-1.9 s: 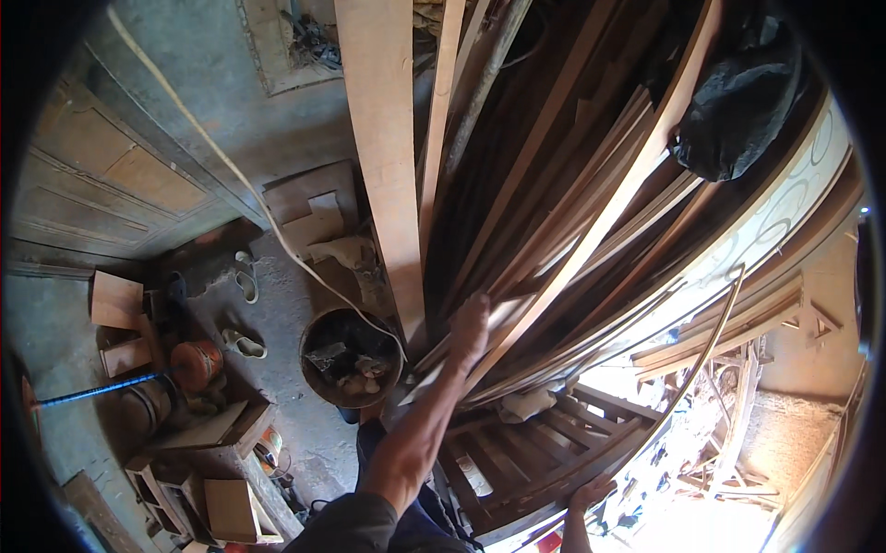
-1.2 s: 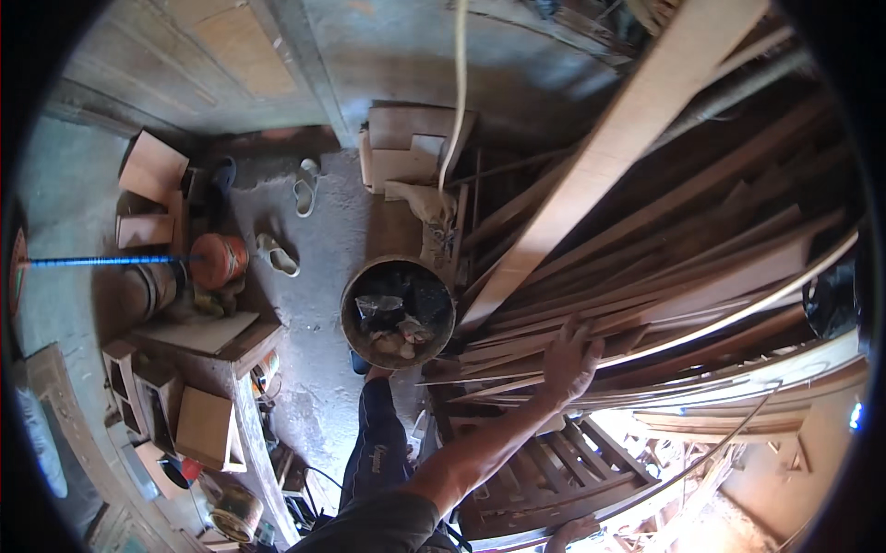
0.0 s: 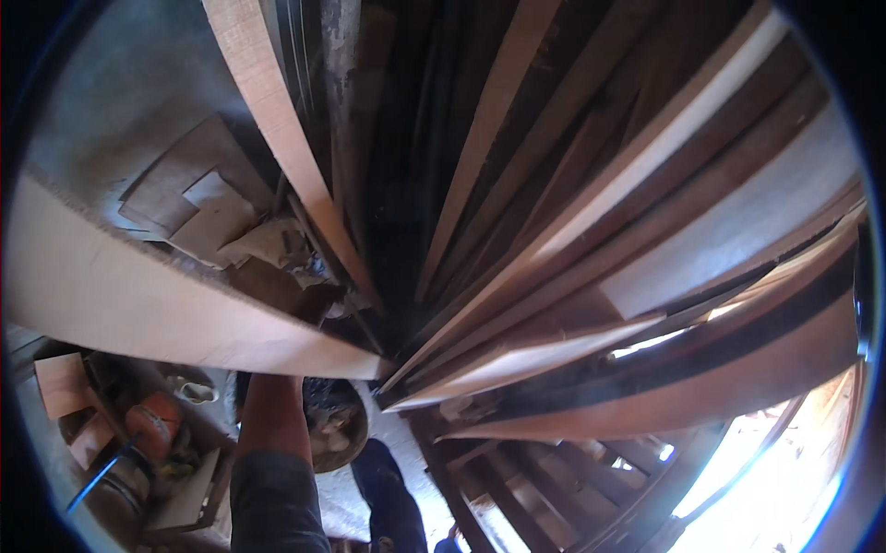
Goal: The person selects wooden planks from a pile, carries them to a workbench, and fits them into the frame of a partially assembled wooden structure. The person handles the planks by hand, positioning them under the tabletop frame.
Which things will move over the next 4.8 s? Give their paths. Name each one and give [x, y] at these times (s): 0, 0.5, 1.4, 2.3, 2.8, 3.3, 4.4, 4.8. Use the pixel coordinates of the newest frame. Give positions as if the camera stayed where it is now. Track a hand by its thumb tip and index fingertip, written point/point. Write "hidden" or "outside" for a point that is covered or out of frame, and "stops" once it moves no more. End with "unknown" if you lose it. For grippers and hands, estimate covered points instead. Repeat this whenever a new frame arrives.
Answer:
long yellowish wooden strip: [748, 463] [748, 431] [743, 382] [689, 531] outside outside outside outside
pinkish wooden strip: hidden hidden hidden [684, 535] outside hidden outside outside
short pale strip with reddish end: hidden hidden [56, 344] hidden outside outside outside outside
left hand: [297, 295]/[295, 295] [315, 289]/[311, 283] [106, 374]/[102, 361] unknown
right hand: [663, 514]/[664, 517] [664, 508]/[668, 510] [652, 492]/[657, 486] outside outside outside outside outside

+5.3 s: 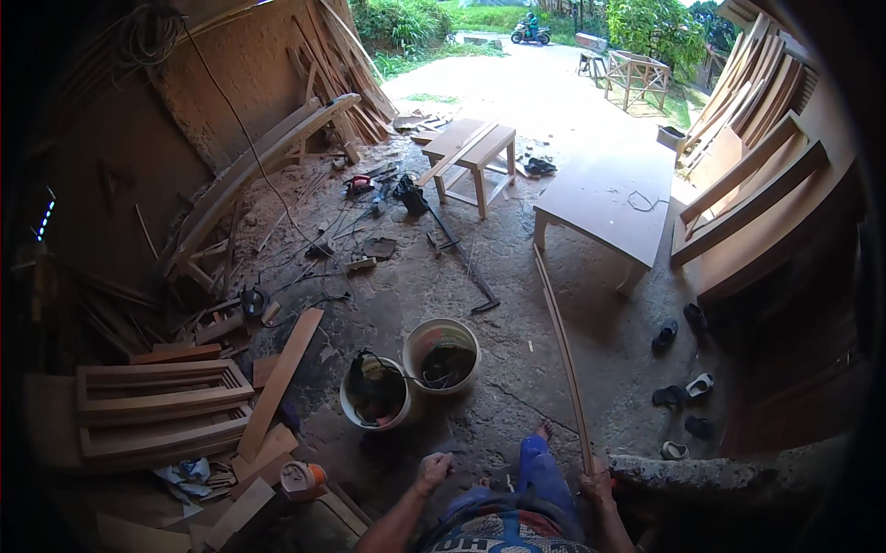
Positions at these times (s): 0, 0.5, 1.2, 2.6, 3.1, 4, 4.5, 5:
long yellowish wooden strip: [572, 380] [582, 274] [531, 178] [441, 141] [438, 121] [477, 122] [475, 123] [435, 119]
pinkish wooden strip: [569, 383] [580, 293] [539, 198] [454, 161] hidden hidden hidden hidden
left hand: [451, 455]/[452, 465] [434, 423]/[432, 421] [428, 310]/[426, 314] [316, 237]/[316, 237] [328, 186]/[328, 188] [419, 103]/[419, 107] [428, 112]/[426, 115] [428, 109]/[429, 112]
right hand: [582, 471]/[587, 466] [595, 343]/[601, 344] [552, 240]/[559, 241] [443, 179]/[450, 183] [432, 155]/[433, 162] [455, 148]/[469, 146] [457, 145]/[465, 144] [425, 124]/[428, 127]

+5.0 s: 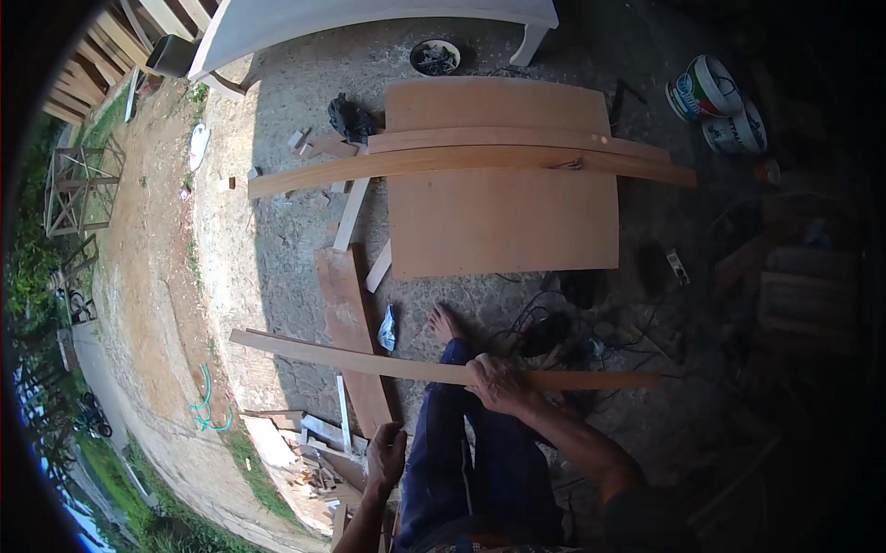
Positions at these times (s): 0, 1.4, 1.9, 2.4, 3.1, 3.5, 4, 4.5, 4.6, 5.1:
long yellowish wooden strip: [443, 373] [435, 278] [426, 306] stops
pinkish wooden strip: hidden hidden [431, 261] [403, 273] [404, 268] [413, 266] [420, 262] [415, 265] [416, 262] [422, 259]
left hand: [402, 431]/[399, 426] [417, 280]/[416, 269] [405, 275]/[406, 263] [420, 296]/[410, 292] [406, 278]/[407, 264] [405, 278]/[405, 263] [415, 273]/[411, 262] [404, 281]/[402, 267] [403, 279]/[401, 266] [408, 275]/[405, 260]
right hand: [470, 385]/[475, 369] [455, 273]/[449, 258] [471, 261]/[470, 250] [464, 289]/[470, 281] [498, 260]/[494, 245] [503, 256]/[503, 242] [520, 242]/[513, 237] [519, 234]/[513, 234] [525, 234]/[519, 234] [531, 238]/[523, 235]

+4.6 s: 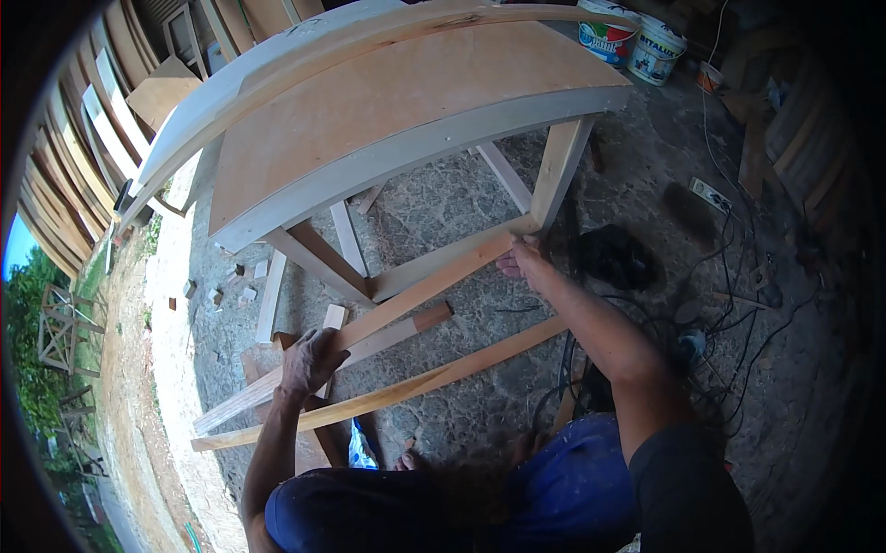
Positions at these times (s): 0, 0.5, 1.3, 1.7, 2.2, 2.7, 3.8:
pinkish wooden strip: [363, 328] [370, 321] [380, 304] [383, 301] [377, 306] [380, 305] [291, 390]
left hand: [347, 356]/[338, 336] [354, 349]/[344, 327] [372, 328]/[360, 311] [373, 325]/[361, 311] [373, 326]/[359, 311] [375, 325]/[363, 307] [251, 452]/[239, 442]
right hand: [511, 235]/[505, 243] [521, 236]/[511, 242] [517, 229]/[510, 240] [520, 234]/[515, 241] [526, 227]/[529, 213] [535, 227]/[533, 210] [532, 227]/[530, 206]

